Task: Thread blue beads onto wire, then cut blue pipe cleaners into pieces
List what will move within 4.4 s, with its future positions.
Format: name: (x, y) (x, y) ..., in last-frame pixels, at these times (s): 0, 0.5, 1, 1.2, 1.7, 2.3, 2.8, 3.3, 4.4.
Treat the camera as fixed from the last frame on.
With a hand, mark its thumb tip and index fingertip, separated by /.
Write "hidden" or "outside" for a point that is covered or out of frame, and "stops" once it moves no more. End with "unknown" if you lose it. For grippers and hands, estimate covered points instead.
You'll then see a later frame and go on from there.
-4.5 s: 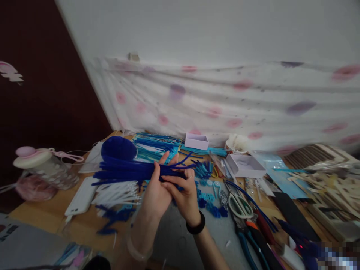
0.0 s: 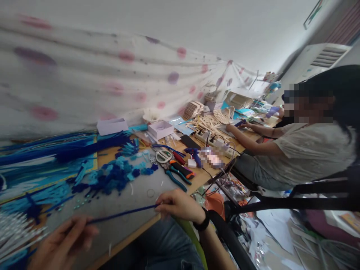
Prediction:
single dark blue pipe cleaner: (123, 214) (111, 225) (122, 231) (130, 231) (131, 237) (130, 238) (161, 207) (158, 211) (183, 198)
left hand: (86, 218)/(87, 221) (52, 224)/(67, 220) (95, 219)/(86, 226) (109, 217)/(98, 223) (117, 214)/(108, 213) (77, 226)/(77, 224) (98, 218)/(76, 221) (89, 223)/(85, 220) (151, 191)/(151, 193)
right hand: (153, 208)/(156, 215) (158, 224)/(162, 239) (138, 252)/(135, 244) (129, 254)/(124, 237) (129, 250)/(129, 248) outside/(123, 264) (157, 224)/(155, 220) (154, 222)/(150, 218) (180, 210)/(178, 205)

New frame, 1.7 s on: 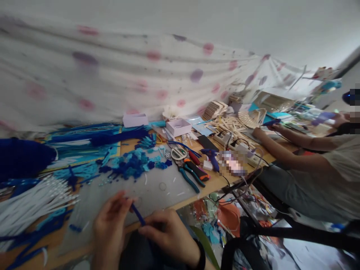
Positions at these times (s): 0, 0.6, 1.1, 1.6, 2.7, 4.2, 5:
single dark blue pipe cleaner: (141, 220) (139, 221) (171, 201) (167, 204) (193, 197) (150, 204) (174, 188)
left hand: (131, 195)/(124, 193) (100, 197)/(100, 196) (116, 196)/(99, 194) (108, 198)/(105, 195) (163, 183)/(163, 185) (121, 193)/(125, 190) (140, 200)/(142, 188)
right hand: (138, 230)/(138, 229) (136, 250)/(132, 242) (165, 216)/(163, 211) (162, 213)/(159, 208) (190, 208)/(188, 203) (148, 210)/(146, 194) (172, 190)/(171, 183)

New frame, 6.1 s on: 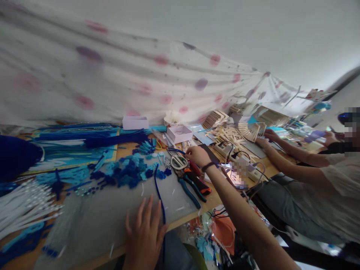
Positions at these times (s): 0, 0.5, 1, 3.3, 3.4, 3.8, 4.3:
white pen with green grip: hidden hidden hidden hidden (255, 211) (150, 205) (155, 210)
green-tipped pen cap: hidden hidden hidden hidden hidden (102, 239) (91, 241)
left hand: (158, 221)/(160, 204) (140, 233)/(142, 219) (137, 235)/(141, 224) (167, 259)/outside (131, 255)/outside (100, 241)/(109, 236) (101, 236)/(101, 231)
right hand: (185, 155)/(187, 156) (178, 156)/(179, 153) (175, 152)/(176, 148) unknown

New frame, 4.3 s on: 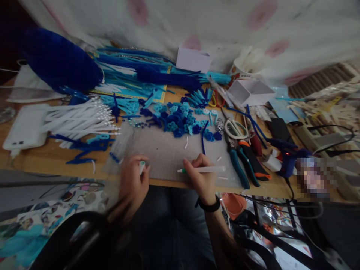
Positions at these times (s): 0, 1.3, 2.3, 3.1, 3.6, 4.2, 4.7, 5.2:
white pen with green grip: (201, 170) (197, 171) (197, 168) (199, 161) (198, 159) (197, 159) (197, 159) (228, 185)
green-tipped pen cap: (142, 167) (154, 168) (156, 168) (156, 168) (157, 168) (157, 168) (157, 169) (166, 182)
left hand: (148, 166)/(150, 163) (153, 169)/(156, 172) (153, 168)/(157, 171) (154, 168)/(157, 172) (154, 168)/(157, 172) (154, 168)/(157, 171) (154, 168)/(157, 171) (164, 183)/(168, 184)
right hand: (184, 160)/(195, 171) (182, 162)/(192, 173) (183, 158)/(191, 170) (185, 151)/(193, 162) (184, 149)/(192, 161) (184, 149)/(191, 160) (183, 149)/(190, 160) (211, 164)/(217, 183)

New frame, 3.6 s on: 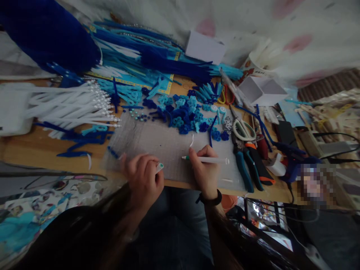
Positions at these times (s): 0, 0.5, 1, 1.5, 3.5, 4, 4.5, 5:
single dark blue pipe cleaner: (211, 141) (211, 141) (211, 141) (211, 141) (211, 141) (216, 170) (255, 175) (283, 218)
white pen with green grip: (205, 160) (205, 159) (204, 160) (246, 195) outside (309, 181) hidden hidden
green-tipped pen cap: (160, 167) (160, 167) (160, 168) (172, 184) hidden hidden hidden hidden
left hand: (157, 166)/(160, 171) (157, 166)/(160, 170) (157, 166)/(160, 170) (170, 186)/(174, 186) (212, 183)/(204, 180) (205, 167)/(200, 170) (203, 190)/(198, 194) (196, 212)/(190, 212)
right hand: (191, 148)/(198, 161) (191, 148)/(197, 161) (190, 148)/(196, 161) (230, 171)/(231, 191) outside/(342, 154) (295, 142)/(283, 151) (241, 172)/(222, 172) outside/(322, 155)

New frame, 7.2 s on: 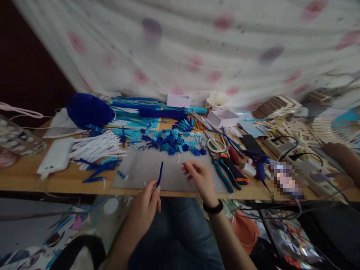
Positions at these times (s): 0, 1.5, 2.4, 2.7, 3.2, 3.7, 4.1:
single dark blue pipe cleaner: (158, 184) (170, 206) stops
left hand: (161, 187)/(162, 186) (172, 171)/(172, 172) (170, 173)/(169, 173) (169, 173)/(169, 173) (169, 172)/(168, 173) (170, 173)/(170, 175) (171, 181)/(171, 176)
right hand: (185, 163)/(183, 167) (165, 206)/(166, 233) (165, 209)/(173, 228) (165, 208)/(172, 228) (166, 209)/(172, 229) (167, 208)/(173, 228) (166, 208)/(168, 230)

